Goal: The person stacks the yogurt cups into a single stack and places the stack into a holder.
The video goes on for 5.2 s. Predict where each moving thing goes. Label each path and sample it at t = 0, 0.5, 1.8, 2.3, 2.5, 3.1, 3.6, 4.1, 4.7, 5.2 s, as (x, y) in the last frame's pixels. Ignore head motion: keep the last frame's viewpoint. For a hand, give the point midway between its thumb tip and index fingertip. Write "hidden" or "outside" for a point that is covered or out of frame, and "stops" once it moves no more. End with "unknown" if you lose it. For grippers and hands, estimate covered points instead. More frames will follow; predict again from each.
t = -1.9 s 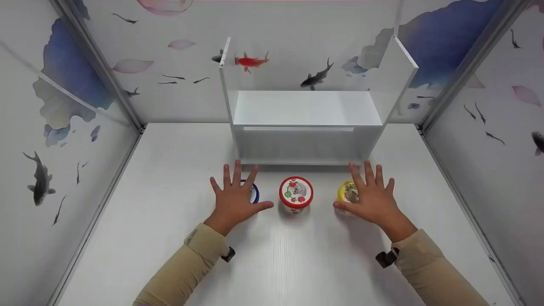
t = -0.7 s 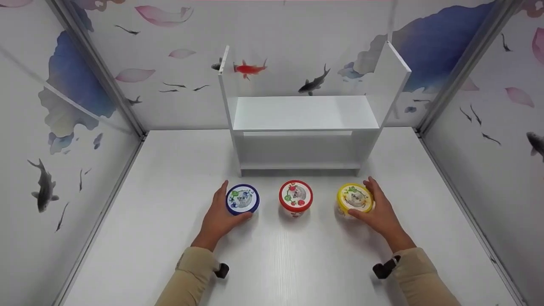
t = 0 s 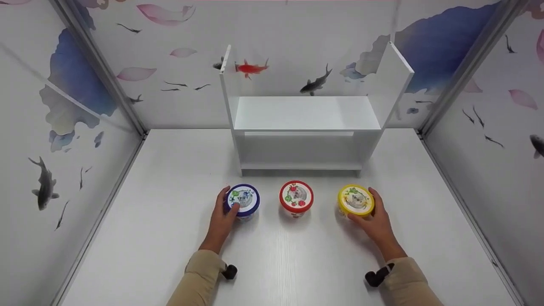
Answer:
yellow-lidded yogurt cup: (355, 203) (356, 203) (337, 183) (323, 179) (314, 179) (293, 181) (281, 182) (268, 184) (260, 187) (254, 186)
right hand: (362, 200) (361, 201) (342, 181) (328, 178) (320, 178) (298, 180) (286, 181) (274, 184) (264, 186) (260, 186)

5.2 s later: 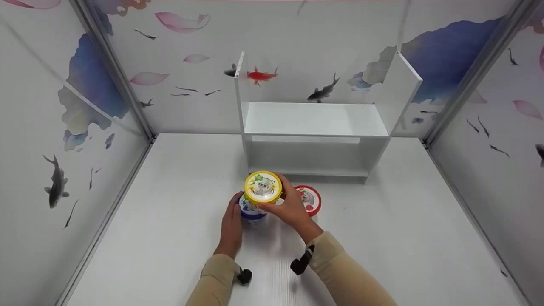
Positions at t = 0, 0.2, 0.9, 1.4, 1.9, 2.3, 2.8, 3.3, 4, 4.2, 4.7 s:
right hand: (269, 189) (266, 189) (259, 190) (258, 189) (261, 188) (267, 186) (289, 182) (304, 187) (310, 198) (311, 200) (311, 202)

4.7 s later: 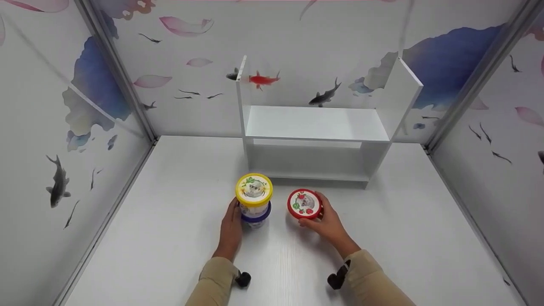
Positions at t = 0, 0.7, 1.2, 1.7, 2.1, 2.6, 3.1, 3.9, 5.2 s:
red-lidded yogurt cup: (304, 207) (305, 201) (303, 194) (301, 184) (297, 176) (291, 170) (280, 169) (263, 172) (253, 174)
right hand: (311, 206) (311, 201) (309, 192) (306, 183) (303, 175) (297, 168) (286, 168) (270, 170) (261, 170)

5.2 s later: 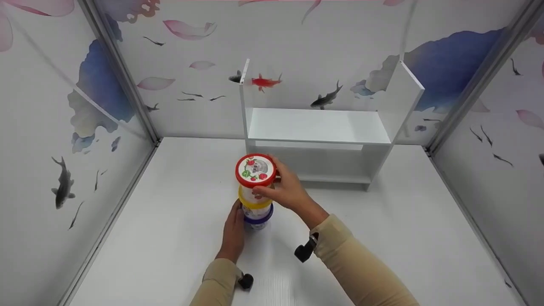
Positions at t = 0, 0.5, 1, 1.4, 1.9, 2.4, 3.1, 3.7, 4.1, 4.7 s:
blue-lidded yogurt cup: (258, 221) (258, 220) (257, 220) (257, 219) (257, 218) (257, 218) (259, 214) (273, 207) (280, 195) (292, 175)
yellow-lidded yogurt cup: (256, 207) (256, 207) (256, 207) (256, 207) (256, 207) (258, 206) (260, 203) (277, 195) (286, 181) (299, 157)
red-lidded yogurt cup: (256, 176) (255, 175) (255, 175) (255, 175) (255, 175) (256, 175) (258, 173) (274, 163) (285, 148) (298, 122)
left hand: (247, 202) (248, 202) (252, 204) (254, 206) (255, 207) (255, 207) (262, 205) (276, 197) (284, 185) (296, 164)
right hand: (264, 172) (281, 162) (332, 151) (375, 145) (399, 135) (398, 131) (398, 135) stops

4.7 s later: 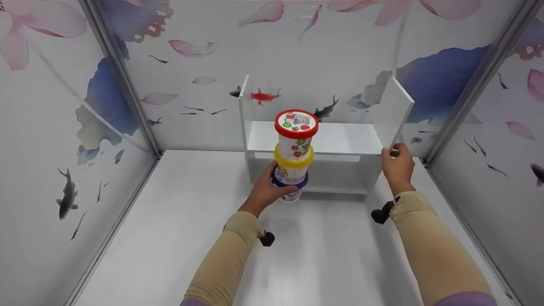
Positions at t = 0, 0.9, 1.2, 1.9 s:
blue-lidded yogurt cup: (290, 185) (309, 155) (310, 147) (316, 138)
yellow-lidded yogurt cup: (293, 165) (315, 129) (316, 120) (321, 113)
red-lidded yogurt cup: (296, 134) (324, 92) (322, 83) (325, 77)
left hand: (294, 175) (315, 141) (316, 134) (319, 126)

